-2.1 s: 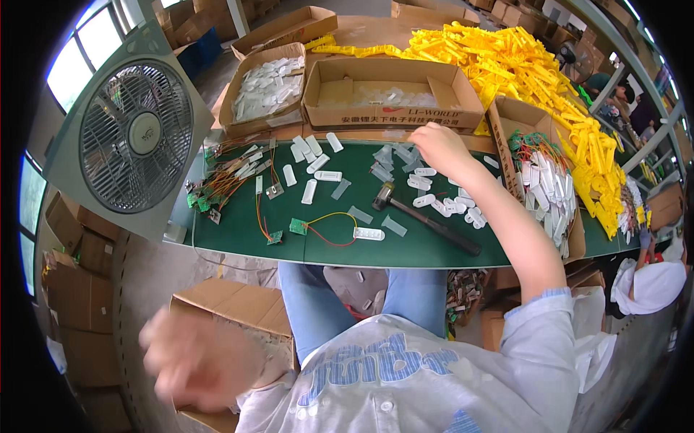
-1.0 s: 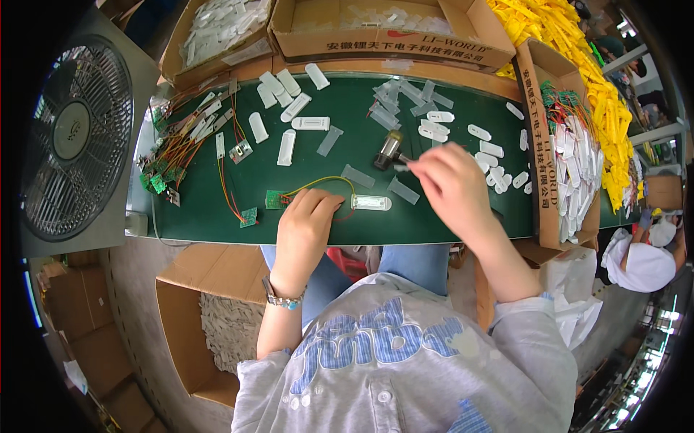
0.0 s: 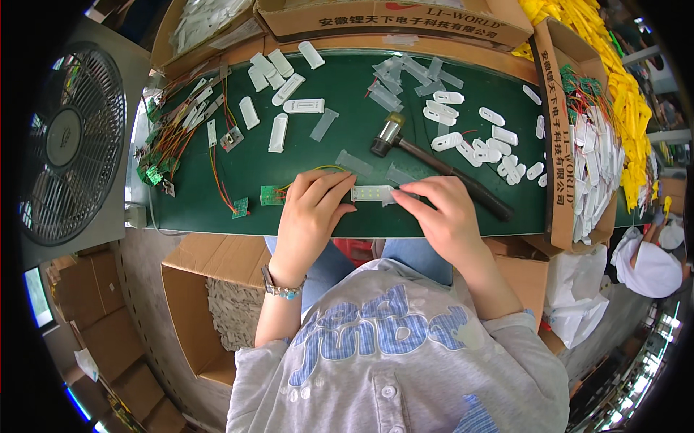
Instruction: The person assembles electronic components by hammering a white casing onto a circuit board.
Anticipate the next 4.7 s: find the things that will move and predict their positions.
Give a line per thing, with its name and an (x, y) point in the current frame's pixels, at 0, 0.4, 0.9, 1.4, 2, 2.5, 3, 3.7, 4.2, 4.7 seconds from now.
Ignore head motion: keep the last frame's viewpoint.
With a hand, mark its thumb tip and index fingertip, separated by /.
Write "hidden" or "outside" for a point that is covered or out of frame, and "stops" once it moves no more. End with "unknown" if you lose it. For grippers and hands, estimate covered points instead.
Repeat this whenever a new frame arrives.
black-handled mallet: (432, 162) (432, 162) (432, 162) (432, 162) (437, 159) (482, 174) (445, 207) (444, 191) (438, 160) (438, 160)
green circuit board with wires: (273, 195) (273, 195) (276, 202) (276, 202) (278, 199) (278, 197) (279, 198) (279, 197) (274, 200) (495, 67)
clear plastic cover: (377, 195) (369, 194) (368, 198) (363, 200) (378, 195) (378, 193) (379, 193) (377, 193) (360, 196) hidden
left hand: (348, 208)/(352, 177) (352, 209)/(353, 174) (356, 215)/(354, 178) (356, 215)/(358, 192) (356, 212)/(360, 195) (356, 209)/(360, 192) (356, 209)/(361, 193) (359, 210)/(347, 179) (343, 204)/(345, 181) (262, 185)/(257, 165)
right hand: (413, 210)/(399, 192) (397, 210)/(383, 195) (390, 208)/(378, 196) (382, 213)/(371, 199) (467, 188)/(475, 169) (481, 225)/(487, 205) (472, 241)/(477, 227) (459, 228)/(467, 210) (383, 201)/(372, 179) (531, 67)/(531, 34)

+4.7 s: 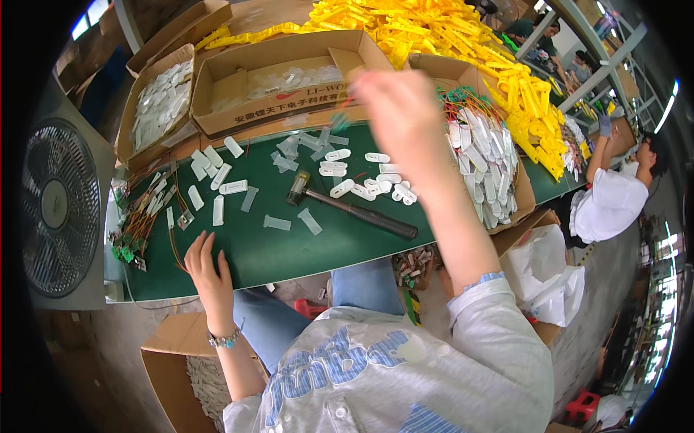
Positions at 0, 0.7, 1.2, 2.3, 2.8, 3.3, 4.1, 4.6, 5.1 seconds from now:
green circuit board with wires: (182, 265) (182, 265) (204, 263) (196, 261) (205, 259) (211, 261) (218, 263) (221, 249) (217, 252)
white oblong casing: (218, 210) (218, 210) (218, 210) (288, 249) stops
clear plastic cover: (249, 199) (249, 199) (251, 197) (271, 194) stops
left hand: (215, 253)/(209, 236) (193, 260)/(178, 253) (183, 222)/(172, 228) (268, 253)/(263, 251) (270, 254)/(265, 248) (269, 261)/(268, 257) (272, 265)/(268, 252) (278, 266)/(278, 244) (280, 264)/(281, 245)
right hand: (374, 106)/(363, 83) (504, 125)/(507, 116) (266, 221)/(254, 211) (300, 256)/(284, 229) (301, 261)/(288, 250) (302, 267)/(290, 251) (300, 265)/(290, 253) stops

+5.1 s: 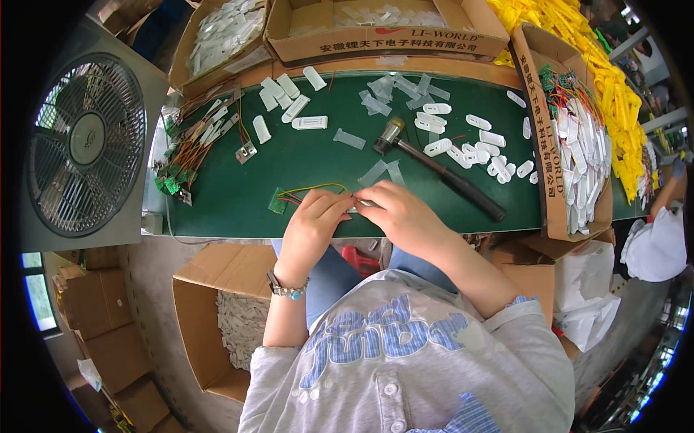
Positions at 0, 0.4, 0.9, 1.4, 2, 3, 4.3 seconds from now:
black-handled mallet: (432, 163) (432, 163) (432, 163) (432, 163) (432, 163) (429, 159) (428, 200)
clear plastic cover: hidden (406, 85) (393, 130) (391, 204) (358, 205) (368, 204) (365, 204)
right hand: (369, 217)/(362, 207) (410, 89)/(412, 85) (408, 136)/(400, 124) (406, 215)/(396, 204) (376, 211)/(363, 205) (447, 188)/(451, 170) (470, 220)/(471, 203)

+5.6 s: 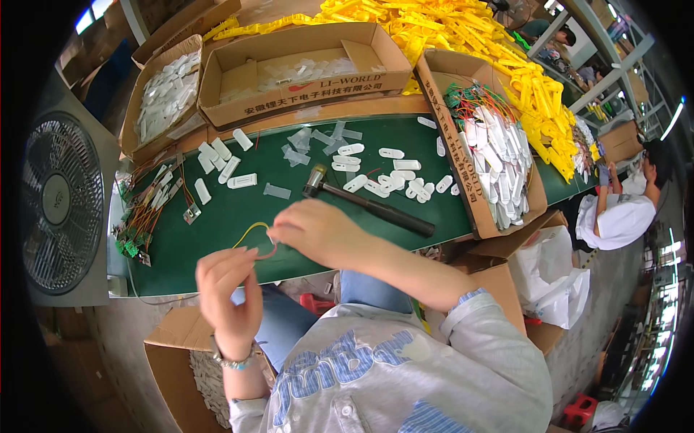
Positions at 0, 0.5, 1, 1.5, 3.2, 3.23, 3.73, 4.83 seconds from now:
white oblong casing: (242, 181) (242, 181) (242, 181) (242, 181) (277, 242) (277, 241) (281, 242) (291, 239)
left hand: (251, 271)/(251, 266) (271, 421)/outside (250, 240)/(240, 214) (262, 235)/(239, 212) (267, 250)/(269, 237) (265, 249)/(268, 236) (270, 250)/(272, 236) (290, 250)/(283, 231)
right hand: (285, 239)/(277, 229) (518, 105)/(523, 100) (373, 111)/(369, 104) (329, 135)/(320, 128) (419, 295)/(417, 298) (423, 297)/(422, 298) (425, 290)/(432, 292) (299, 193)/(290, 187)

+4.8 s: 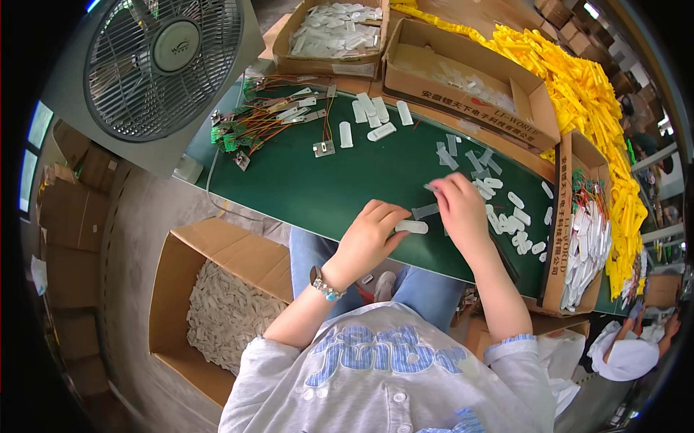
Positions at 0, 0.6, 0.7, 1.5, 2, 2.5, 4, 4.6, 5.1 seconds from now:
green circuit board with wires: (323, 148) (323, 148) (323, 148) (317, 138) (315, 144) (332, 125) (327, 218) (327, 226) (326, 236)
clear plastic cover: (432, 186) (455, 242) (454, 244) (454, 244) (456, 245) hidden (466, 247) stops
left hand: (400, 234)/(407, 215) (327, 106)/(324, 98) (331, 100)/(324, 92) (318, 97)/(306, 94) (312, 99)/(307, 98) (303, 106)/(306, 97) (376, 239)/(389, 226) (376, 247)/(384, 236) (378, 249)/(386, 239)
right hand: (435, 191)/(432, 181) (458, 255)/(457, 245) (456, 257)/(455, 245) (455, 255)/(456, 244) (456, 256)/(457, 245) (442, 249)/(442, 235) (413, 251)/(406, 232) (406, 251)/(405, 232) (414, 254)/(403, 232)

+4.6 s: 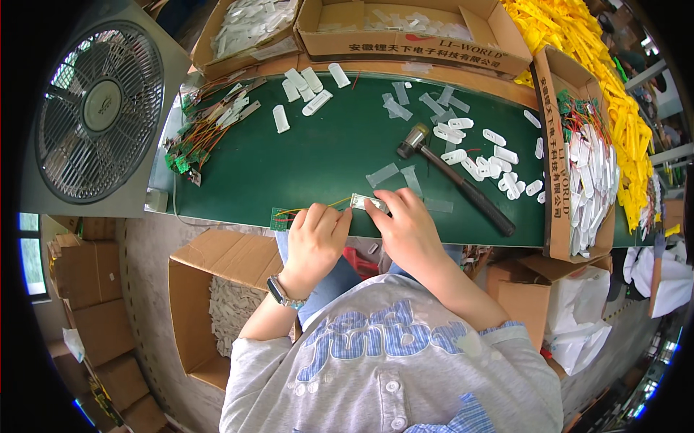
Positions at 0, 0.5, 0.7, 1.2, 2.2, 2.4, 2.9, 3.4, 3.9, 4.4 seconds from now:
black-handled mallet: (448, 172) (448, 172) (448, 172) (448, 172) (448, 172) (448, 172) (448, 172) (448, 172) (451, 171) (465, 172)
green circuit board with wires: (282, 219) (284, 229) (282, 226) (282, 202) (292, 191) stops
clear plastic cover: (382, 174) (382, 174) (382, 174) (382, 174) (382, 174) (379, 180) (368, 204) (364, 204) (376, 206) (377, 204)
left hand: (342, 226)/(347, 213) (345, 228)/(350, 216) (346, 224)/(348, 214) (349, 213)/(350, 196) (355, 215)/(363, 195) (359, 216)/(364, 197) (363, 217)/(363, 186) (362, 218)/(362, 194) (359, 216)/(359, 203) (359, 212)/(358, 199)
right hand: (377, 222)/(370, 203) (388, 224)/(368, 203) (389, 223)/(368, 203) (381, 223)/(369, 205) (388, 204)/(380, 196) (395, 188)/(389, 182) (391, 211)/(380, 196) (381, 219)/(371, 201) (464, 198)/(462, 184) (482, 222)/(492, 205)

